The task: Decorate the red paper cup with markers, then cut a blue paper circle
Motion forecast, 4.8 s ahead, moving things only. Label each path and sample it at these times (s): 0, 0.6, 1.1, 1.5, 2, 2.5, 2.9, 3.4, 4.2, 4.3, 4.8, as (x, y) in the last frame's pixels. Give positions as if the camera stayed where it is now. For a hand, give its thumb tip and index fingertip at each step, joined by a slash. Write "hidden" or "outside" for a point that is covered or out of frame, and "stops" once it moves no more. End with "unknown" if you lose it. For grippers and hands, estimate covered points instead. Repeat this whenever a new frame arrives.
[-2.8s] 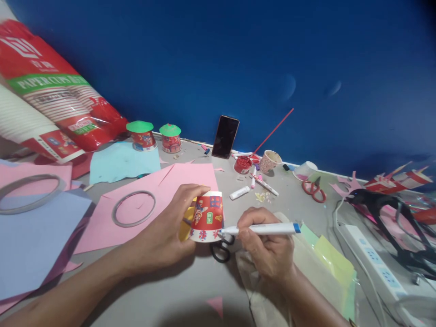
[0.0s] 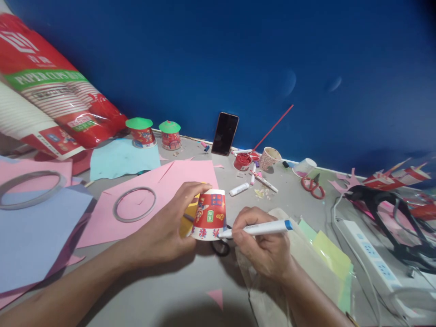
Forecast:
red patterned paper cup: (210, 215) (210, 216) (211, 217) (211, 217) (212, 218) (211, 218) (212, 218) (213, 214) (211, 198) (211, 198) (211, 206)
white marker with blue end: (256, 229) (259, 229) (261, 229) (263, 228) (260, 229) (265, 226) (257, 229) (273, 222) (250, 232) (250, 233) (234, 239)
left hand: (204, 231)/(213, 190) (207, 231)/(214, 191) (207, 232)/(214, 190) (206, 233)/(214, 191) (207, 234)/(215, 192) (205, 235)/(216, 193) (206, 235)/(215, 194) (204, 232)/(213, 189) (211, 224)/(202, 180) (212, 224)/(202, 180) (210, 226)/(206, 184)
right hand: (234, 228)/(233, 240) (237, 227)/(237, 238) (239, 227)/(238, 237) (240, 225)/(241, 236) (237, 227)/(237, 237) (239, 225)/(241, 234) (234, 226)/(234, 236) (247, 216)/(242, 219) (236, 217)/(235, 215) (238, 217)/(236, 216) (232, 229)/(223, 225)

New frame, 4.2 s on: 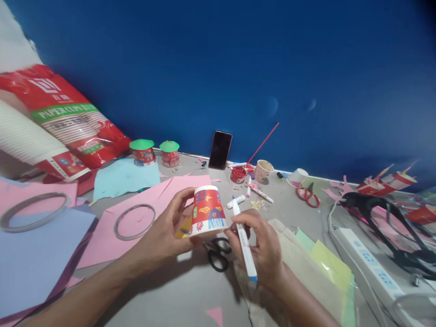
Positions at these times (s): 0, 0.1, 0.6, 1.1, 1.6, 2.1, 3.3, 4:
red patterned paper cup: (208, 211) (208, 211) (208, 219) (208, 219) (210, 221) (209, 221) stops
white marker with blue end: (244, 242) (244, 243) (230, 249) (260, 237) (258, 239) (258, 239) (252, 244) (260, 239)
left hand: (208, 237)/(200, 195) (209, 237)/(200, 194) (208, 240)/(204, 198) (198, 237)/(201, 196) (204, 238)/(205, 198) (204, 240)/(206, 199) stops
right hand: (231, 228)/(229, 225) (233, 228)/(230, 227) (227, 240)/(219, 236) (240, 231)/(236, 235) (237, 236)/(234, 242) (239, 234)/(236, 244) (232, 239)/(229, 248) (238, 237)/(236, 246)

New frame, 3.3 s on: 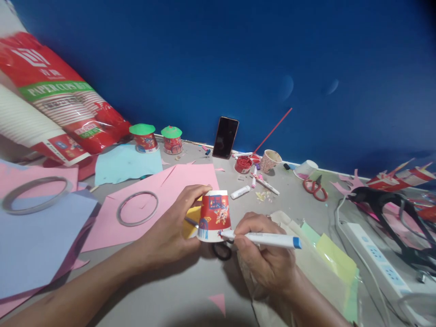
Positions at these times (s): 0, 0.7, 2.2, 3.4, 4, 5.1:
white marker with blue end: (260, 238) (269, 233) (269, 234) (262, 240) (259, 240) (278, 232)
right hand: (238, 231)/(235, 241) (245, 229)/(243, 239) (247, 232)/(244, 240) (238, 237)/(234, 247) (237, 238)/(234, 250) (254, 227)/(253, 239)

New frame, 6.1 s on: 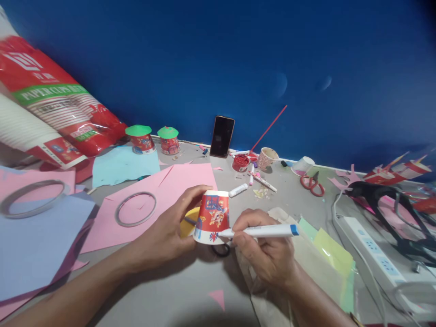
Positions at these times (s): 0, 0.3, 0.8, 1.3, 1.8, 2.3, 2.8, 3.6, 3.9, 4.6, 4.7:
red patterned paper cup: (212, 217) (212, 217) (213, 215) (208, 206) (211, 215) (212, 216) (206, 212) (204, 217) stops
white marker with blue end: (259, 232) (258, 231) (275, 221) (277, 213) (241, 211) (233, 210) (254, 211) (252, 232) (244, 238) (240, 237) (239, 237)
left hand: (210, 236)/(212, 192) (209, 235)/(213, 192) (207, 235)/(213, 191) (204, 229)/(201, 185) (214, 247)/(210, 191) (205, 238)/(209, 188) (204, 228)/(209, 191) (207, 233)/(212, 198) (204, 235)/(213, 201) (206, 237)/(214, 204) (205, 237)/(214, 204)
right hand: (236, 229)/(233, 238) (237, 228)/(234, 237) (252, 218)/(250, 232) (259, 209)/(248, 209) (207, 262)/(229, 186) (206, 251)/(219, 190) (241, 216)/(239, 202) (229, 228)/(228, 235) (225, 236)/(223, 242) (222, 233)/(221, 243) (222, 233)/(221, 243)

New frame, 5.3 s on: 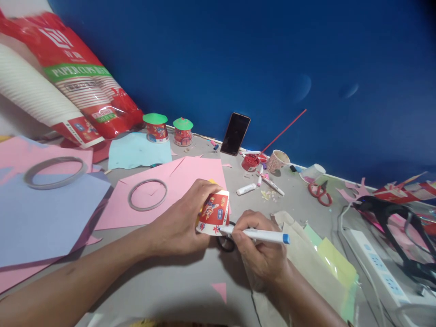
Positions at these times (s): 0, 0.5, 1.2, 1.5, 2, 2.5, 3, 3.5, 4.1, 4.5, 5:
left hand: (218, 232)/(225, 196) (217, 232)/(225, 195) (217, 233)/(224, 194) (216, 234)/(224, 197) (216, 235)/(226, 200) (219, 236)/(227, 201) (221, 237)/(228, 200) (222, 237)/(226, 193) (222, 238)/(227, 196) (221, 239)/(227, 197) (222, 240)/(229, 204)

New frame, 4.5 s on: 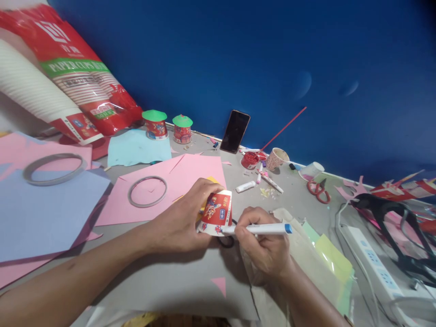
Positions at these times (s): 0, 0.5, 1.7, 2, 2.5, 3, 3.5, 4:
red patterned paper cup: (216, 213) (216, 216) (215, 218) (215, 218) (215, 219) (221, 209) (225, 197) (212, 185)
white marker with blue end: (256, 229) (257, 228) (254, 234) (253, 234) (252, 234) (277, 214) (269, 207) (256, 207)
left hand: (220, 235)/(226, 194) (222, 236)/(228, 201) (219, 236)/(230, 200) (215, 236)/(229, 202) (218, 237)/(231, 205) (219, 228)/(225, 189) (216, 216)/(219, 176) (207, 211)/(212, 166)
right hand: (238, 224)/(239, 236) (238, 224)/(239, 235) (236, 228)/(236, 241) (234, 229)/(235, 241) (234, 228)/(234, 240) (260, 206)/(255, 209) (256, 198)/(250, 193) (241, 200)/(240, 190)

